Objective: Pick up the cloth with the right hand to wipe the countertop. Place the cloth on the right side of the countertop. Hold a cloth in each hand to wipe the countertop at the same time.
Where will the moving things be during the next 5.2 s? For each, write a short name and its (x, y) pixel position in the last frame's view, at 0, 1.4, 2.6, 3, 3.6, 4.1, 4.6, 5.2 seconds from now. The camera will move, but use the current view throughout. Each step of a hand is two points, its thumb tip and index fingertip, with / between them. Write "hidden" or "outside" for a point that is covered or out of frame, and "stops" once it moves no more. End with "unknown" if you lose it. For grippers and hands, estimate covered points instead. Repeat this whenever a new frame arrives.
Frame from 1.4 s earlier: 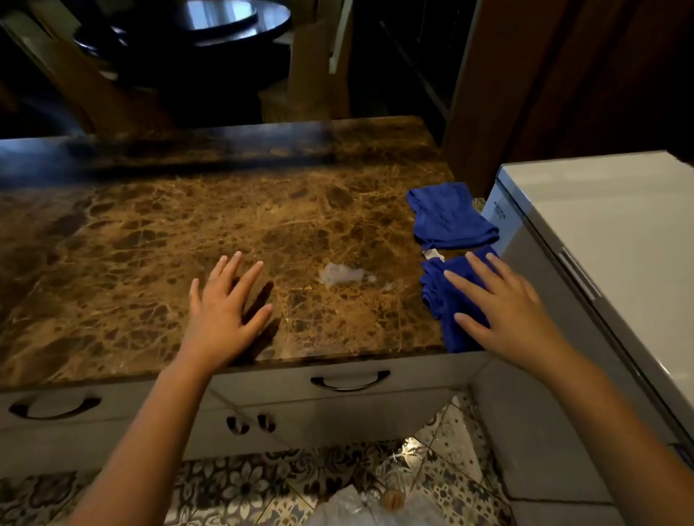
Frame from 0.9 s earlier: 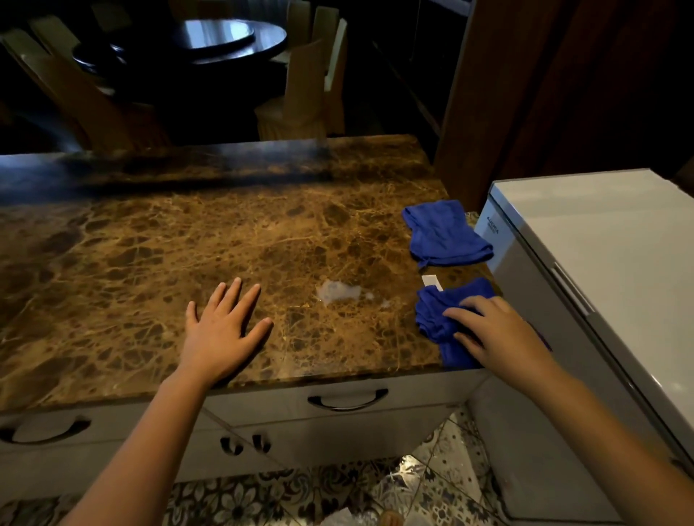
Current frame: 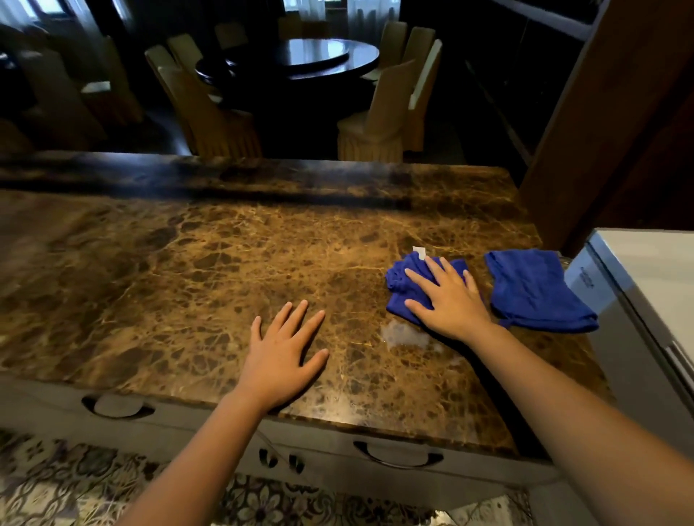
blue cloth with white tag: (423, 287) (360, 356) (617, 418) (542, 382) (554, 399) (569, 402) (571, 401) (581, 402)
blue cloth with loop: (537, 290) (537, 290) (537, 290) (537, 290) (537, 290) (537, 290) (537, 288) (475, 278)
left hand: (328, 346)/(323, 307) (300, 345)/(299, 307) (391, 390)/(381, 338) (393, 392)/(380, 342) (392, 393)/(382, 342) (502, 319)/(500, 283) (547, 306)/(546, 275) (462, 286)/(464, 264)
right hand: (407, 299)/(408, 268) (341, 371)/(327, 337) (609, 388)/(594, 361) (550, 392)/(533, 358) (531, 425)/(523, 358) (529, 418)/(525, 356) (528, 415)/(527, 353) (527, 401)/(519, 346)

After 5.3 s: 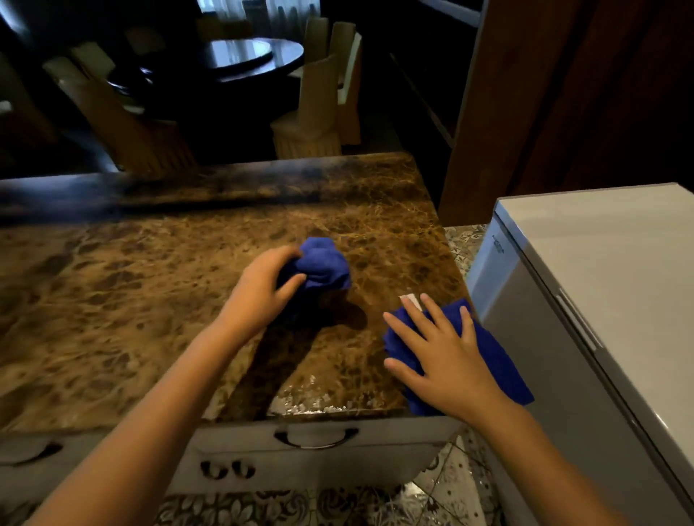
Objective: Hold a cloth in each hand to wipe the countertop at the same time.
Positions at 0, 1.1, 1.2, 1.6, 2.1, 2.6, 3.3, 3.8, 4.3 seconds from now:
blue cloth with loop: (316, 269) (191, 302) (205, 299) (261, 385) (196, 431) (209, 318) (203, 354) (316, 321) (327, 403)
left hand: (301, 277)/(298, 256) (223, 294)/(214, 264) (236, 292)/(230, 265) (283, 406)/(306, 361) (198, 440)/(237, 410) (237, 306)/(237, 279) (231, 342)/(243, 311) (340, 328)/(351, 295) (340, 429)/(368, 398)
right hand: (386, 356)/(385, 308) (367, 344)/(373, 309) (368, 343)/(374, 308) (368, 344)/(374, 309) (371, 343)/(376, 308) (370, 343)/(376, 309) (388, 328)/(389, 291) (409, 337)/(416, 298) (410, 337)/(418, 298)

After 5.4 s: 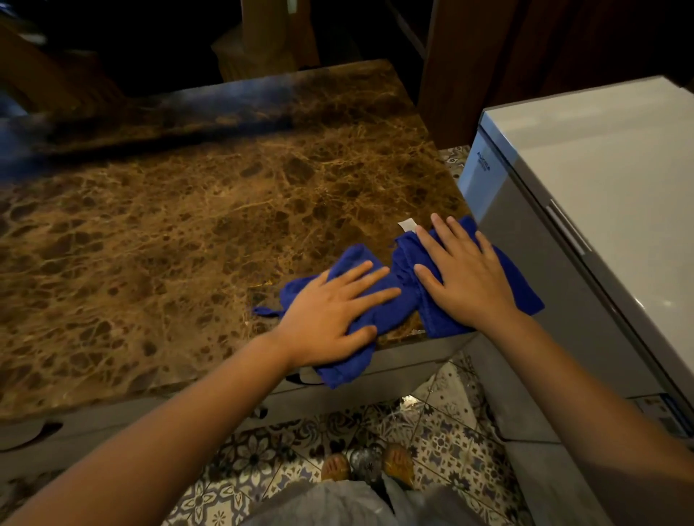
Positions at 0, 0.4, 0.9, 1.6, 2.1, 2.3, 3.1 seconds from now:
blue cloth with loop: (347, 311) (344, 345) (242, 345) (269, 346) (319, 223) (384, 173) (423, 190)
left hand: (377, 325)/(397, 285) (365, 354)/(395, 334) (269, 337)/(284, 304) (259, 381)/(272, 342) (324, 214)/(320, 187) (393, 156)/(386, 137) (434, 196)/(434, 164)

